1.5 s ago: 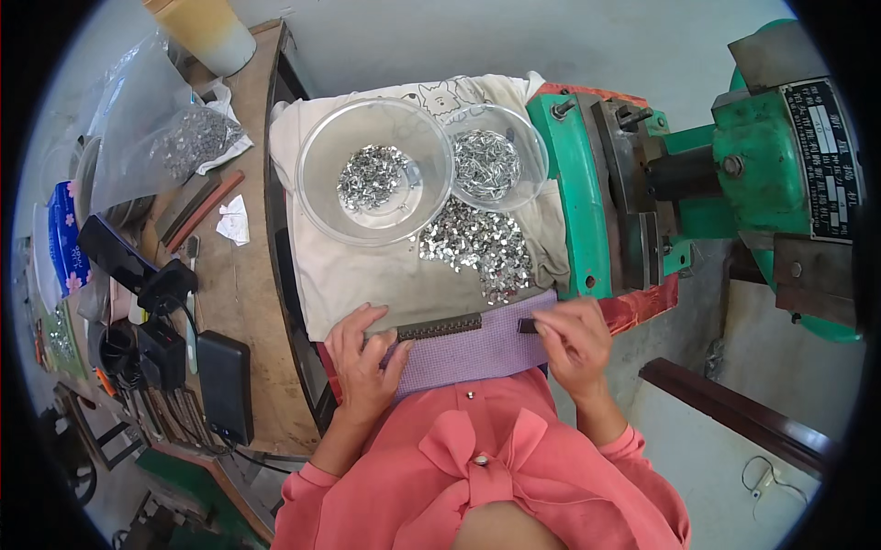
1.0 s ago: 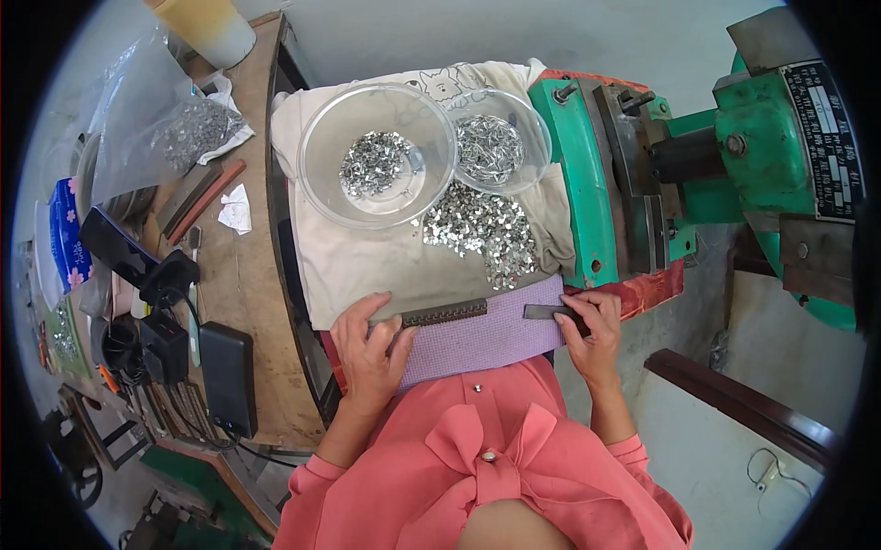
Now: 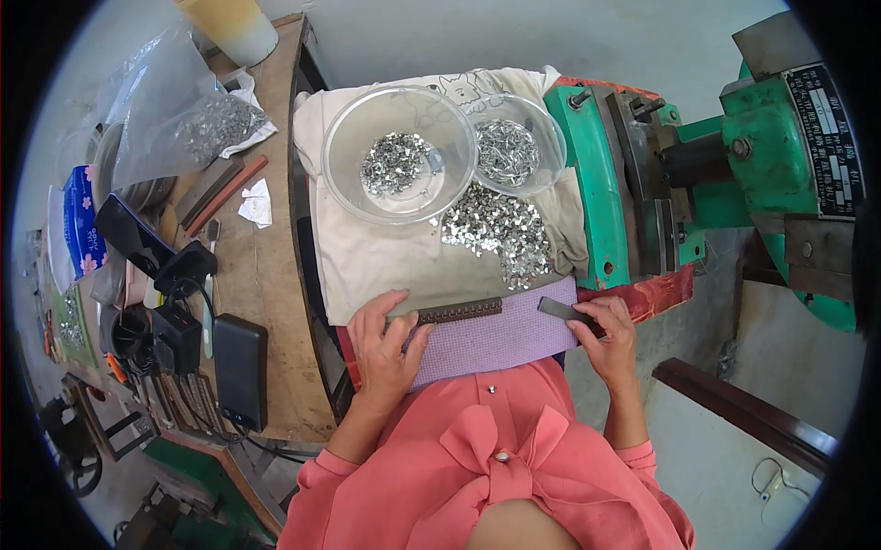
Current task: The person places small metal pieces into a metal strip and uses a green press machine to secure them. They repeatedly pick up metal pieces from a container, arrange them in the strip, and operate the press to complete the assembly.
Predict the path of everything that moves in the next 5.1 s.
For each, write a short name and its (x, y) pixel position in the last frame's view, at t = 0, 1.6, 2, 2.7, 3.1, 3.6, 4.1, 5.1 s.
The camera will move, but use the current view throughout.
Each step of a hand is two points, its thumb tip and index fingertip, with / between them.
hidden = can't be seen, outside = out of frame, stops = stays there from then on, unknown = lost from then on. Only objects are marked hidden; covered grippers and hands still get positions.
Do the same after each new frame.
perforated metal jig strip: (458, 312) (457, 316) (450, 326) (639, 258) (644, 253) (649, 246) (654, 240) (640, 244)
plain flat metal bar: (571, 315) (473, 309) (466, 323) (657, 281) (668, 287) (661, 284) (662, 242) (652, 241)
left hand: (427, 331)/(412, 320) (419, 327)/(408, 319) (415, 346)/(410, 324) (630, 253)/(642, 245) (663, 251)/(658, 246) (641, 268)/(653, 254) (624, 272)/(656, 248) (620, 286)/(636, 198)
right hand: (570, 326)/(579, 307) (492, 318)/(498, 292) (486, 332)/(492, 311) (648, 304)/(667, 295) (653, 308)/(670, 303) (640, 289)/(655, 282) (663, 241)/(664, 228) (769, 301)/(782, 294)

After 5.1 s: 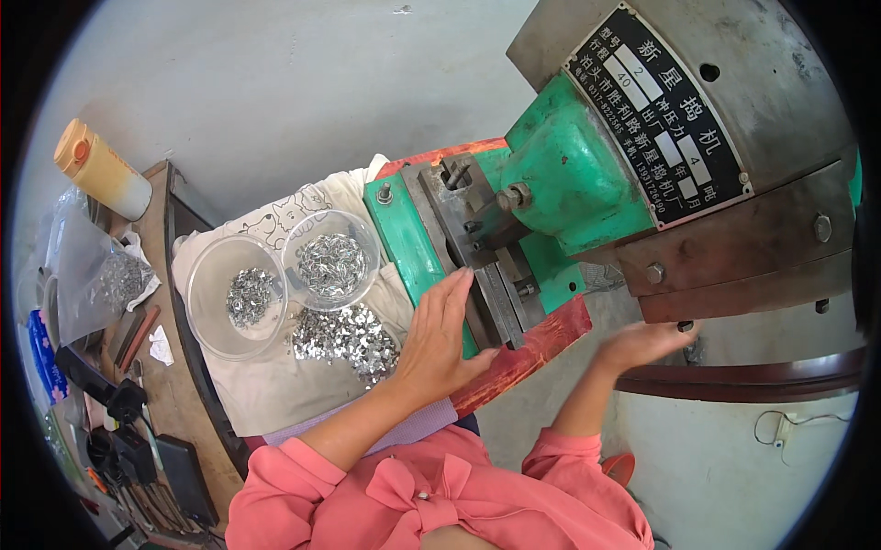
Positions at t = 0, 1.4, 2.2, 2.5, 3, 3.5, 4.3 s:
perforated metal jig strip: (490, 309) (489, 251) (487, 251) (486, 249) (490, 260) (489, 301) (499, 302)
plain flat metal bar: (502, 302) (500, 259) (497, 258) (496, 258) (500, 267) (502, 295) (515, 294)
left hand: (486, 353)/(467, 269) (487, 284)/(463, 208) (487, 283)/(461, 208) (488, 284)/(460, 210) (490, 293)/(466, 218) (492, 335)/(466, 260) (467, 351)/(448, 274)
right hand: (669, 310)/(689, 293) (777, 248)/(775, 251) (814, 208)/(812, 210) (763, 246)/(762, 247) (793, 237)/(790, 236) (768, 236)/(767, 231) (528, 275)/(527, 290)

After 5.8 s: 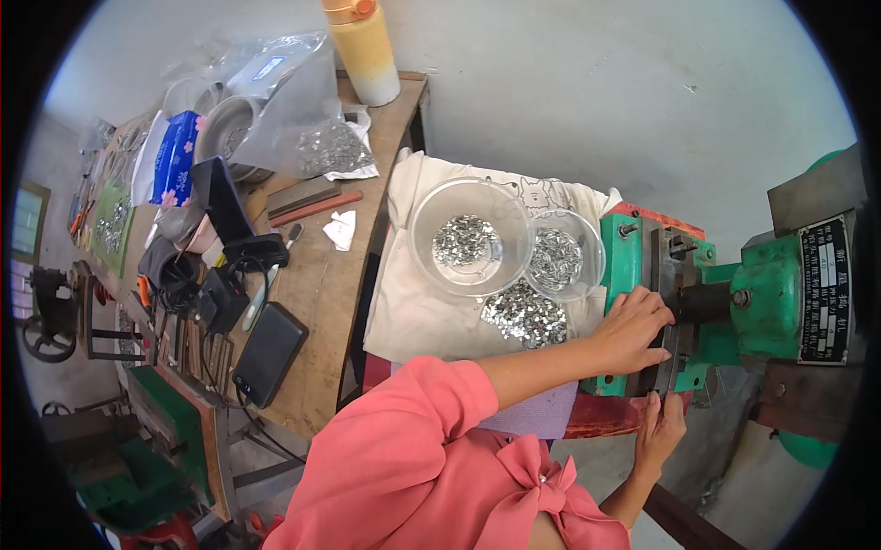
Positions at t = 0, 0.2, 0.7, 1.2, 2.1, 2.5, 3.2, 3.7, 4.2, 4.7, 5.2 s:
perforated metal jig strip: (669, 346) (667, 358) (647, 424) (556, 314) (482, 396) (479, 389) stops
plain flat metal bar: (665, 375) (660, 390) (648, 437) (579, 317) (552, 410) (582, 405) hidden hidden hidden hidden hidden
white paper tissue: hidden hidden hidden hidden hidden hidden (133, 173) (149, 163) (135, 146) (88, 93) (560, 379)
left hand: (660, 359)/(668, 318) (652, 358)/(656, 327) (635, 409)/(638, 393) (527, 324)/(542, 308) (455, 388)/(462, 398) (453, 383)/(443, 380) (125, 263)/(128, 245) (128, 151)/(123, 154) (103, 119)/(101, 124) unknown
right hand: (656, 395)/(658, 400) (652, 414)/(654, 408) (645, 461)/(653, 444) (599, 333)/(601, 301) (581, 404)/(575, 402) (596, 404)/(601, 401) (545, 387)/(548, 382) (537, 395)/(540, 392) (531, 393)/(534, 390) (532, 395)/(536, 393) (608, 363)/(557, 302)

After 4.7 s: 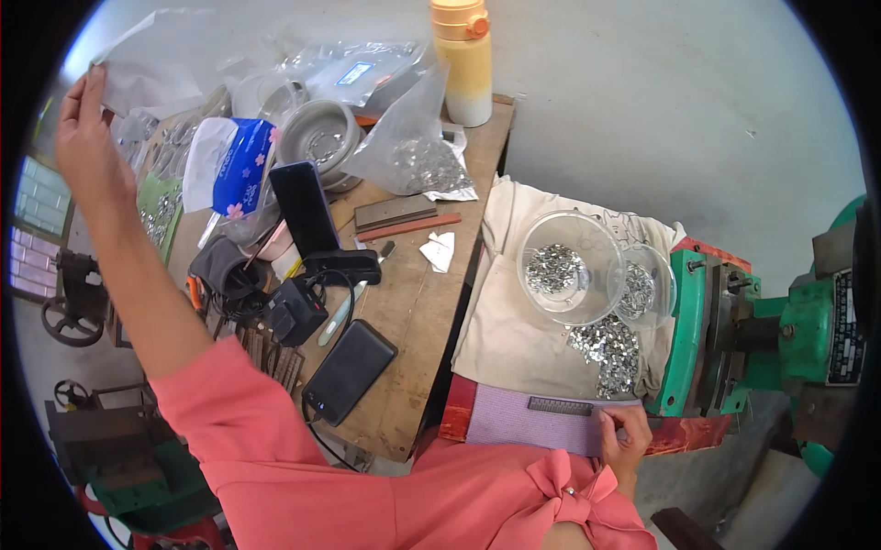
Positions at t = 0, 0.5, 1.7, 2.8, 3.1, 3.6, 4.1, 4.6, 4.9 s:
white paper tissue: (162, 62) (705, 393) hidden (611, 372) (594, 364) (626, 381) (644, 510) (636, 500) (665, 510)
left hand: (100, 71)/(106, 65) (622, 395)/(604, 379) (619, 514)/(625, 476) (560, 382)/(567, 342) (562, 367)/(568, 332) (569, 412)/(605, 360) (555, 446)/(590, 409) (546, 451)/(596, 409) (532, 455)/(573, 407)
right hand: (603, 415)/(608, 413) (690, 386)/(644, 331) outside (651, 377)/(652, 333) (612, 391)/(626, 343) (613, 394)/(624, 361) outside outside outside

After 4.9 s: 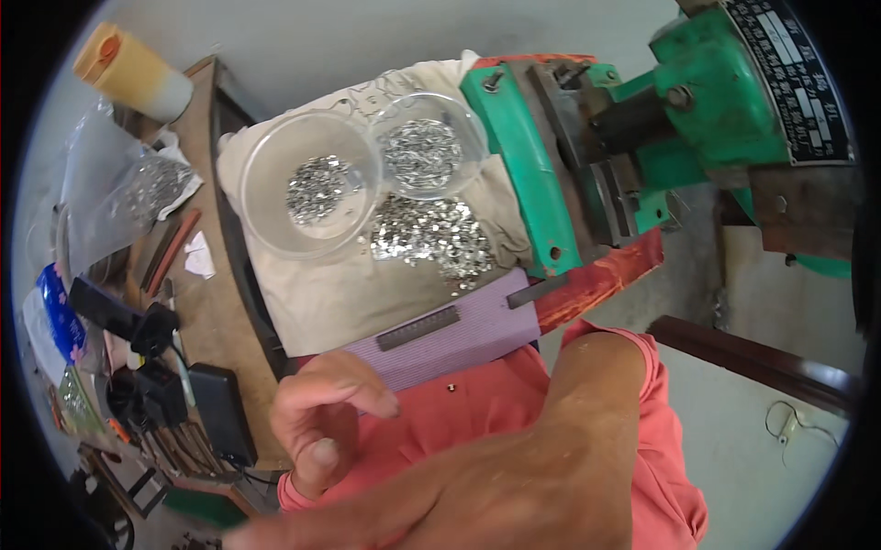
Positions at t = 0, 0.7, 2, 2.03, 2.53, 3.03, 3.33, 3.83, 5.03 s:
perforated metal jig strip: (417, 329) (417, 329) hidden hidden (424, 328) (426, 328) (436, 328) stops
white paper tissue: (533, 532) outside (212, 326) stops
left hand: (327, 467)/(347, 382) (342, 438)/(357, 357) (408, 382)/(416, 370) (404, 383)/(413, 371) (398, 355)/(386, 329) (409, 352)/(407, 328) (416, 351)/(417, 328) (407, 295)/(404, 255) (375, 314)/(372, 306)
right hand: outside outside (218, 298)/(201, 270) (230, 296)/(207, 265) (480, 318)/(479, 307) (441, 309)/(446, 303) (450, 232)/(457, 226) (446, 266)/(439, 254) (437, 343)/(431, 335)

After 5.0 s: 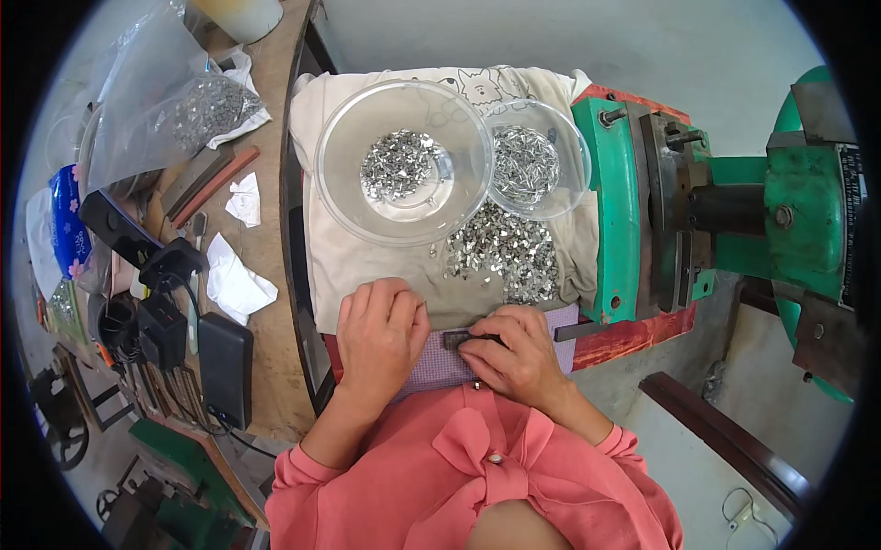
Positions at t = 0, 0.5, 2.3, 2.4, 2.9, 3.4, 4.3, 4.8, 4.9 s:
left hand: (417, 310)/(418, 302) (413, 313)/(418, 300) (457, 348)/(455, 337) (454, 349)/(452, 336) (449, 348)/(450, 344) (447, 347)/(448, 339) (454, 350)/(450, 339) (462, 343)/(460, 338) (460, 345)/(458, 337)
right hand: (471, 355)/(470, 347) (458, 283)/(454, 274) (490, 338)/(494, 331) (489, 337)/(493, 328) (483, 285)/(486, 277) (493, 343)/(499, 334) (497, 307)/(503, 300) (497, 335)/(502, 329) (490, 339)/(495, 332)

